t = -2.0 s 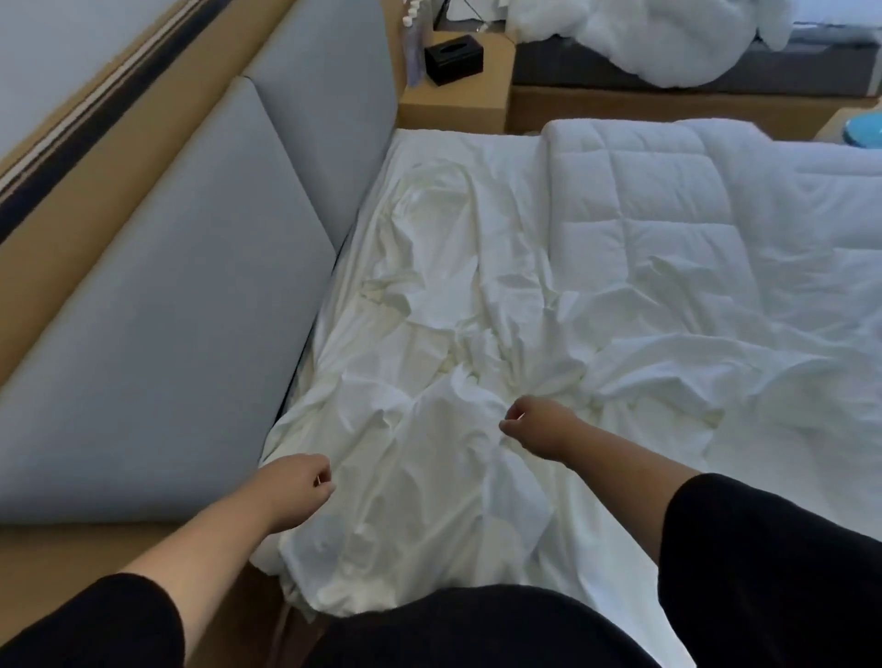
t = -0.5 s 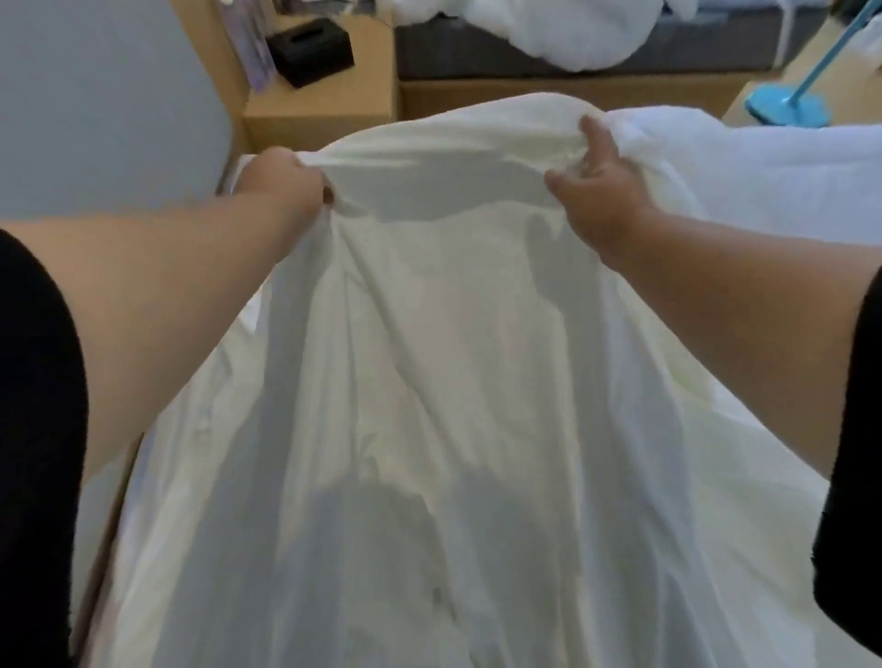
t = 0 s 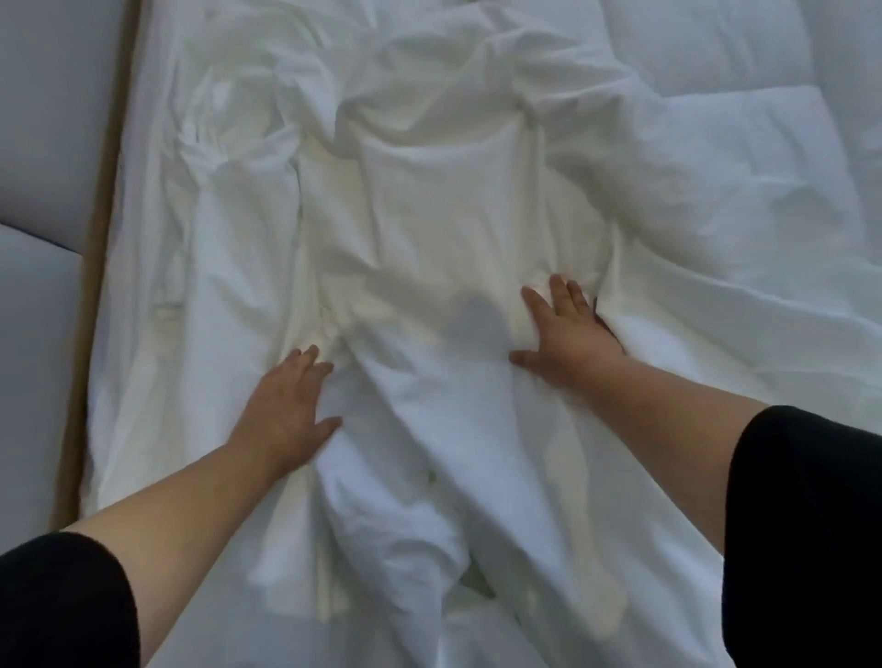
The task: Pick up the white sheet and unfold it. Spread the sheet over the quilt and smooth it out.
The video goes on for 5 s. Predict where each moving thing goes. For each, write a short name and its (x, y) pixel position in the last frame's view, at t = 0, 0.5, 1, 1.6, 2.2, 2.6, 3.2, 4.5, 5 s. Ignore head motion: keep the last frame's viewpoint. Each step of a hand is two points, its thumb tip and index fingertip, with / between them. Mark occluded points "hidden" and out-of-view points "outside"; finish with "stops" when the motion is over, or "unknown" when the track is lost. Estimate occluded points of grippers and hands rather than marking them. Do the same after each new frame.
white sheet (duvet cover): (427, 303) (349, 320) (239, 340) (196, 299) (189, 285) (325, 423) (506, 620) outside outside
left hand: (341, 420)/(324, 364) (142, 492)/(81, 480) (113, 455)/(109, 483) outside/(9, 388) (121, 412)/(44, 344) (219, 580)/(201, 516) outside outside unknown
right hand: (513, 352)/(532, 284) (292, 480)/(290, 421) (254, 431)/(294, 387) (257, 325)/(279, 324) (238, 352)/(242, 280) (373, 613)/(386, 546) outside outside outside

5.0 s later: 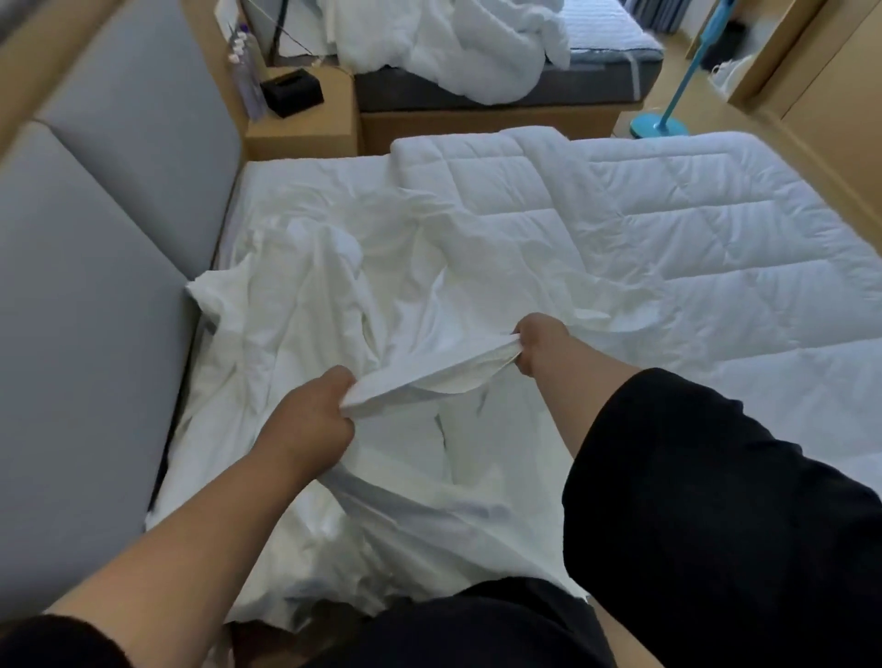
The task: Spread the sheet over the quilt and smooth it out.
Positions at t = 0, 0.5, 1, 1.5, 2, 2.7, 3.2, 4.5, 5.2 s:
white sheet (duvet cover): (379, 351) (323, 334) (372, 326) (374, 325) (338, 228) (342, 258) (304, 286) (299, 344) (322, 335)
left hand: (338, 416)/(351, 405) (172, 419)/(174, 404) (371, 358)/(370, 372) (393, 356)/(396, 365) (279, 177)/(276, 179) (361, 283)/(354, 280) (327, 301)/(324, 328) (188, 390)/(168, 358) (246, 361)/(268, 365)
right hand: (518, 334)/(518, 327) (523, 297)/(520, 286) (544, 315)/(566, 325) (528, 300)/(533, 304) (346, 40)/(359, 13) (378, 318)/(378, 323) (329, 267)/(347, 284) (393, 312)/(409, 294) (392, 472)/(396, 480)

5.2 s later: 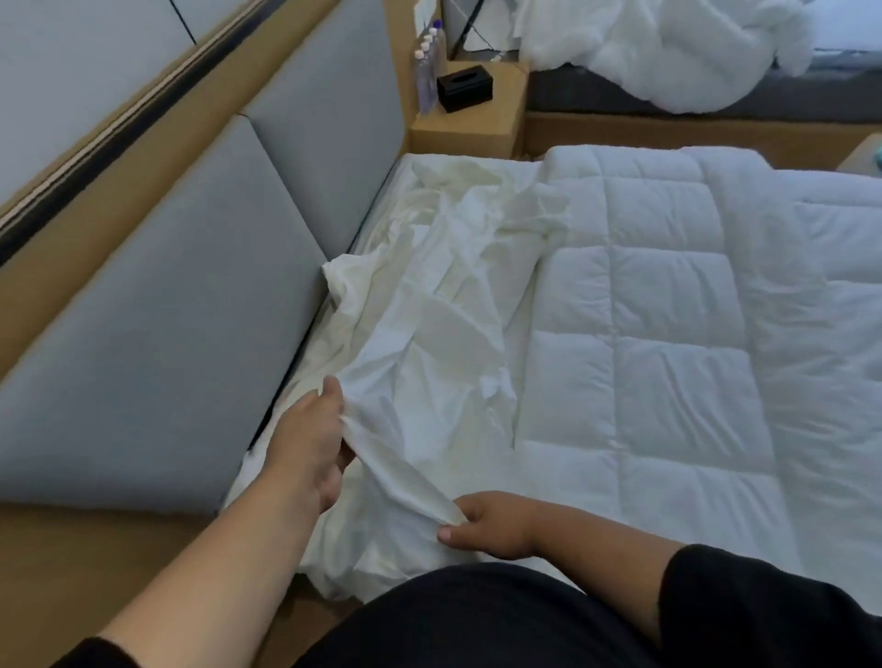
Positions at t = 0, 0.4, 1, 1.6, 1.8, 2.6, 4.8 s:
white sheet (duvet cover): (413, 358) (411, 373) (567, 439) (633, 455) (604, 427) (370, 488) (367, 404)
white stitched quilt: (703, 358) (703, 358) (703, 358) outside outside (835, 476) (596, 412)
left hand: (331, 378)/(351, 385) (481, 480)/(498, 475) (661, 564)/(618, 553) (718, 609)/(698, 609) (700, 582)/(678, 578) (326, 565)/(330, 560) (276, 514)/(288, 473)
right hand: (439, 530)/(442, 534) (511, 641)/(518, 643) outside outside outside (662, 463)/(649, 508) (417, 554)/(421, 528)

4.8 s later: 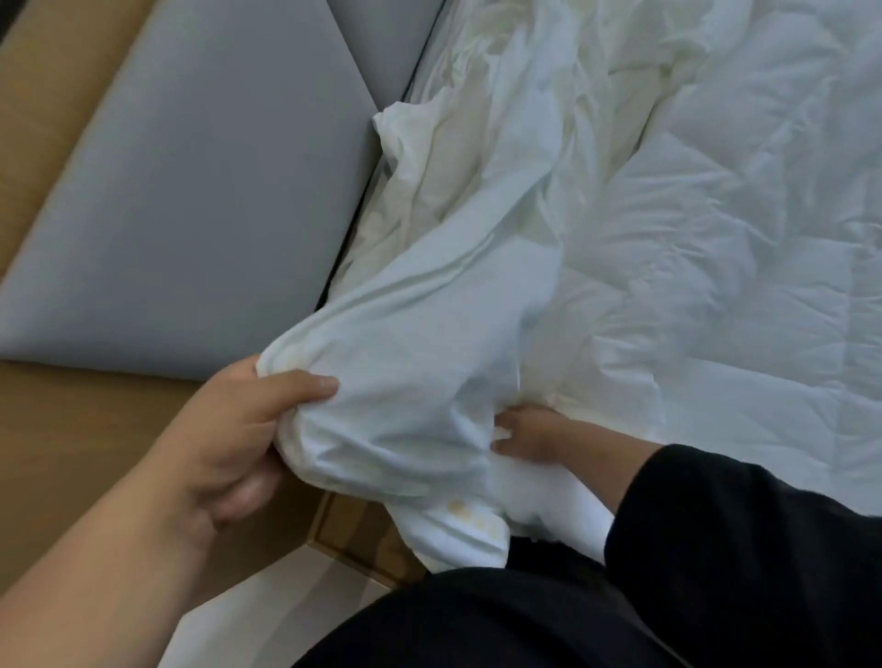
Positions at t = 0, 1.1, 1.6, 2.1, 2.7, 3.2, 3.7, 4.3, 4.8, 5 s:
white sheet (duvet cover): (455, 275) (456, 237) (403, 196) (360, 210) (346, 149) (382, 195) (409, 230) (432, 266) (418, 298) (415, 313)
white stitched quilt: (730, 303) (700, 280) (598, 226) (615, 239) (553, 211) (569, 214) (584, 217) (717, 212) (734, 237) (734, 237)
left hand: (348, 407)/(357, 358) (410, 328)/(408, 348) (407, 274)/(437, 278) (233, 287)/(249, 287) (277, 253)/(321, 253) unknown
right hand: (488, 444)/(490, 419) (520, 389)/(531, 317) (396, 383)/(390, 377) (461, 359)/(457, 333) (311, 319)/(305, 258) unknown

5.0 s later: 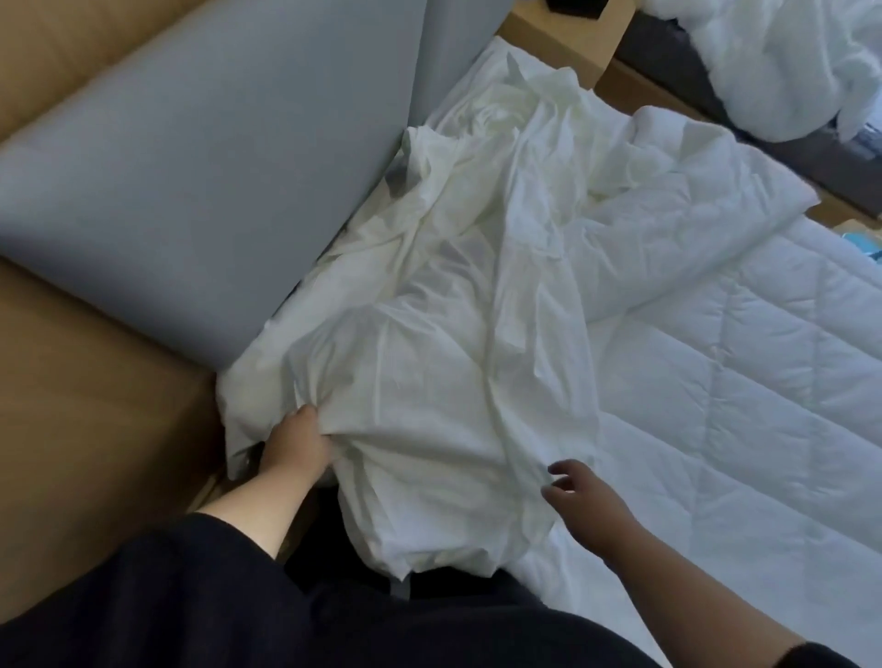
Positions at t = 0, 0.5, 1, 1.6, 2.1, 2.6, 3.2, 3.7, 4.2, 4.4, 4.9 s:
white sheet (duvet cover): (441, 331) (483, 311) (516, 308) (639, 322) outside (696, 204) (725, 255) (757, 238) (731, 278) (839, 274) (718, 280)
white stitched quilt: (717, 344) (717, 345) (855, 394) outside (855, 344) (850, 344) outside (875, 358) (880, 344) outside outside
left hand: (323, 426)/(316, 422) (560, 406)/(555, 398) (540, 461)/(523, 403) (516, 330)/(530, 343) outside (663, 309)/(644, 308) (677, 178)/(656, 200) (766, 239)/(772, 253) (733, 213)/(764, 237) outside/(843, 236) (613, 310)/(611, 324)
right hand: (545, 488)/(548, 473) (500, 423)/(509, 433) (792, 361)/(765, 339) outside (866, 344)/(811, 306) outside/(786, 228) outside (764, 360)/(800, 338) (848, 251)/(826, 283) outside outside

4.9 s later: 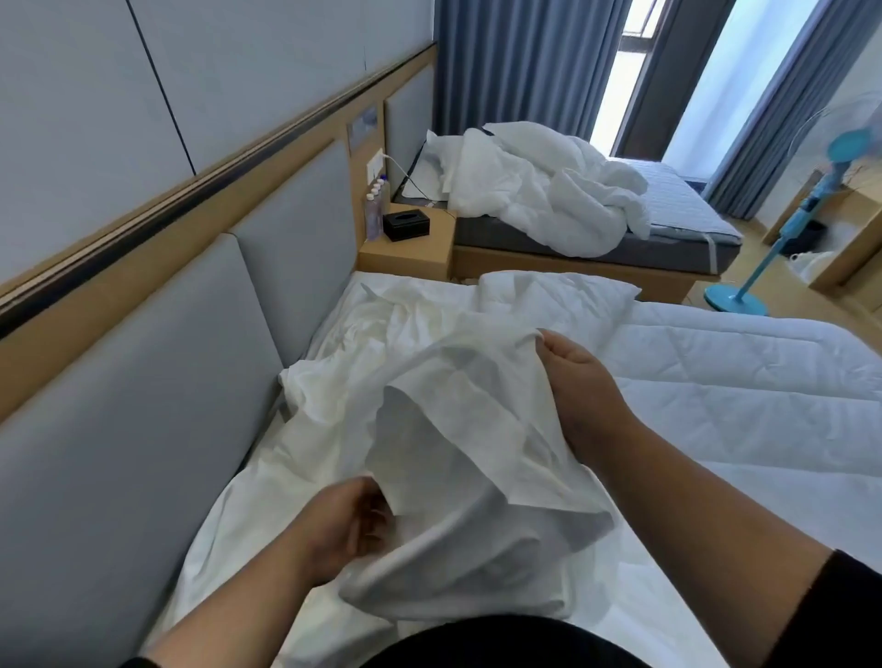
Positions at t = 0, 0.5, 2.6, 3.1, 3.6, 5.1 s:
white sheet (duvet cover): (413, 455) (415, 436) (435, 405) (444, 405) (434, 444) (403, 452)
white stitched quilt: (703, 413) (671, 404) (691, 391) (697, 409) (637, 393) (670, 401)
left hand: (385, 494)/(394, 504) (409, 503)/(387, 527) (402, 400)/(396, 420) (442, 402)/(453, 379) (455, 421)/(438, 455) (388, 426)/(400, 409)
right hand: (521, 329)/(494, 339) (508, 400)/(492, 430) (516, 396)/(553, 433) (470, 445)/(472, 425) (440, 392)/(437, 408) (512, 509)/(515, 510)

